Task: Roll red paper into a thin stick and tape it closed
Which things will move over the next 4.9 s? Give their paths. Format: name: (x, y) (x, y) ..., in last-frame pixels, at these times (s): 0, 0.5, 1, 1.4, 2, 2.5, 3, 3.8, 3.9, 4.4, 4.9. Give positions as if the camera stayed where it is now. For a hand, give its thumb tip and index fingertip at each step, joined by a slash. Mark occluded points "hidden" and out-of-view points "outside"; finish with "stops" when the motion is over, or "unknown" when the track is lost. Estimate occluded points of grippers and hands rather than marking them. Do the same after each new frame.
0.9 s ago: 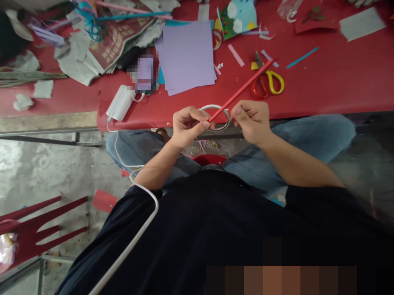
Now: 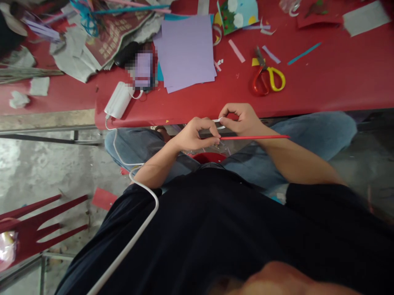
thin red paper stick: (237, 138) (238, 144) (235, 153) (228, 156) (227, 148) (235, 144) (230, 127) (200, 87) (199, 85) (209, 100) (214, 104)
white tape roll: (212, 127) (216, 133) (215, 137) (214, 139) (212, 138) (212, 138) (211, 141) (227, 101) (228, 99) (227, 103) (227, 103)
small piece of white tape: hidden hidden hidden hidden hidden hidden hidden (230, 75) (230, 72) (219, 108) (216, 105)
left hand: (220, 143)/(217, 140) (223, 148)/(219, 143) (221, 154)/(220, 152) (220, 155)/(220, 156) (216, 147)/(218, 149) (219, 148)/(215, 143) (206, 135)/(202, 133) (196, 96)/(192, 103) (195, 94)/(191, 102) (207, 105)/(202, 108) (211, 111)/(208, 111)
right hand: (219, 121)/(222, 123) (216, 131)/(219, 133) (217, 135)/(219, 138) (215, 135)/(216, 135) (215, 131)/(214, 131) (215, 132)/(215, 131) (222, 134)/(224, 129) (225, 90)/(230, 79) (227, 85)/(231, 78) (219, 121)/(217, 113) (220, 119)/(219, 110)

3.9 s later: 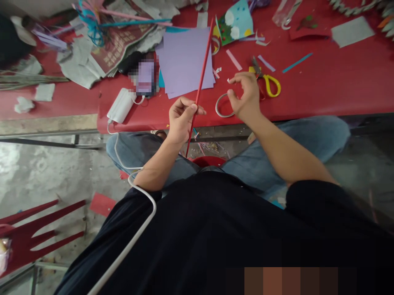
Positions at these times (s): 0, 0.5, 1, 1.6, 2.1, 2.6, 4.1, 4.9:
thin red paper stick: (199, 92) (209, 106) (214, 109) (215, 117) (216, 118) stops
small piece of white tape: (228, 80) (218, 114) (215, 110) (212, 120) (214, 124) (218, 128) (218, 124) (219, 125)
left hand: (195, 100)/(191, 108) (207, 110)/(202, 113) (211, 116)/(207, 116) (211, 118)/(210, 120) (213, 123)/(210, 122) (217, 126)/(214, 128) (218, 127)/(218, 127) (218, 128)/(219, 128)
right hand: (225, 92)/(229, 85) (219, 125)/(217, 118) (219, 124)/(218, 115) (218, 130)/(219, 121) (219, 137)/(217, 126) (216, 131)/(222, 129) (219, 130)/(217, 125) (221, 130)/(219, 127)

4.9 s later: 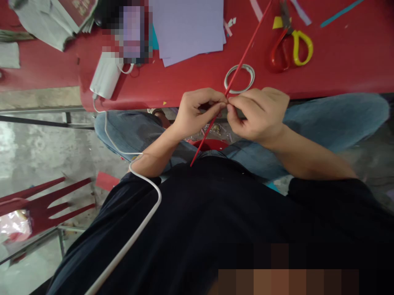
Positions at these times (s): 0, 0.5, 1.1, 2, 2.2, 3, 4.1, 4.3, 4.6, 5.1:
right hand: (229, 109)/(226, 105) (226, 110)/(226, 105) (226, 112)/(225, 109) (226, 112)/(225, 109) (226, 111)/(225, 110) (223, 116)/(226, 112) (224, 117)/(225, 114) (225, 116)/(224, 112) (226, 113)/(226, 113) (226, 110)/(228, 110)

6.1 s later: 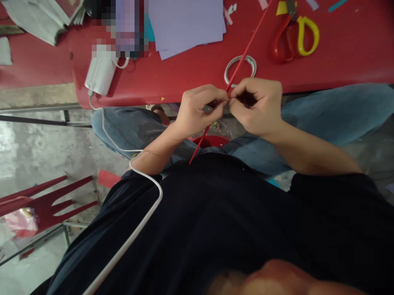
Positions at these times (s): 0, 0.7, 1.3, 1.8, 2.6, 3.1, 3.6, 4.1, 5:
thin red paper stick: (228, 88) (226, 85) (224, 83) (225, 82) (223, 81) (228, 82) (228, 82) (230, 85) (227, 92)
small piece of white tape: (228, 98) (225, 100) (225, 96) (224, 96) (227, 96) (242, 85) (227, 93) (228, 83) (227, 86)
left hand: (227, 102)/(227, 105) (226, 98)/(225, 103) (222, 97)/(226, 97) (225, 95)/(224, 98) (225, 95)/(228, 99) (223, 95)/(222, 85) (224, 96)/(225, 77) (226, 98)/(227, 80) (227, 100)/(225, 84)
right hand: (224, 101)/(232, 107) (238, 101)/(251, 109) (235, 110)/(229, 108) (227, 102)/(224, 97) (230, 91)/(225, 95) (244, 78)/(241, 87) (227, 97)/(228, 95) (230, 93)/(224, 97) (225, 97)/(226, 96)

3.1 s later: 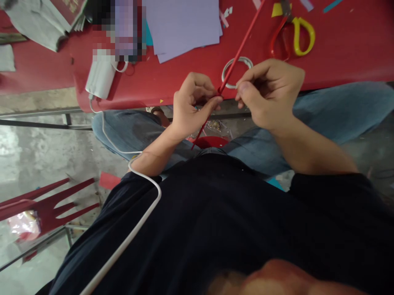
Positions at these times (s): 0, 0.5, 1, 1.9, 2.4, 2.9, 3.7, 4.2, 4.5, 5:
thin red paper stick: (224, 84) (224, 84) (227, 87) (223, 94) stops
small piece of white tape: (237, 87) (224, 95) (224, 85) (224, 88) hidden hidden (223, 87) stops
left hand: (220, 97)/(218, 86) (220, 97)/(221, 79) (223, 99)/(223, 82) (224, 101)/(222, 85) (223, 102)/(218, 92) (222, 104)/(221, 88) (222, 106)/(221, 92) (225, 106)/(224, 92) (222, 108)/(226, 94) (218, 103)/(225, 79)
right hand: (238, 80)/(237, 88) (223, 98)/(225, 97) (226, 94)/(221, 99) (222, 99)/(223, 97) (226, 105)/(220, 102) (227, 102)/(220, 100) (223, 100)/(212, 100) (225, 101)/(215, 102) (223, 100)/(215, 104) (225, 99)/(213, 100)

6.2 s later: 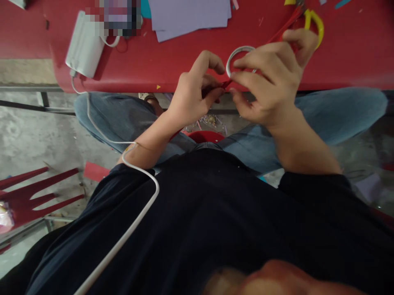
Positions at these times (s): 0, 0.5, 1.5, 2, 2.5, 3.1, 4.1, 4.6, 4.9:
left hand: (222, 92)/(223, 74) (223, 96)/(228, 74) (224, 99)/(225, 83) (228, 96)/(224, 83) (225, 95)/(226, 81) (220, 95)/(224, 85) (219, 97)/(229, 80) (221, 98)/(226, 83) (223, 96)/(226, 81)
right hand: (232, 93)/(222, 83) (228, 95)/(214, 84) (232, 90)/(218, 91) unknown

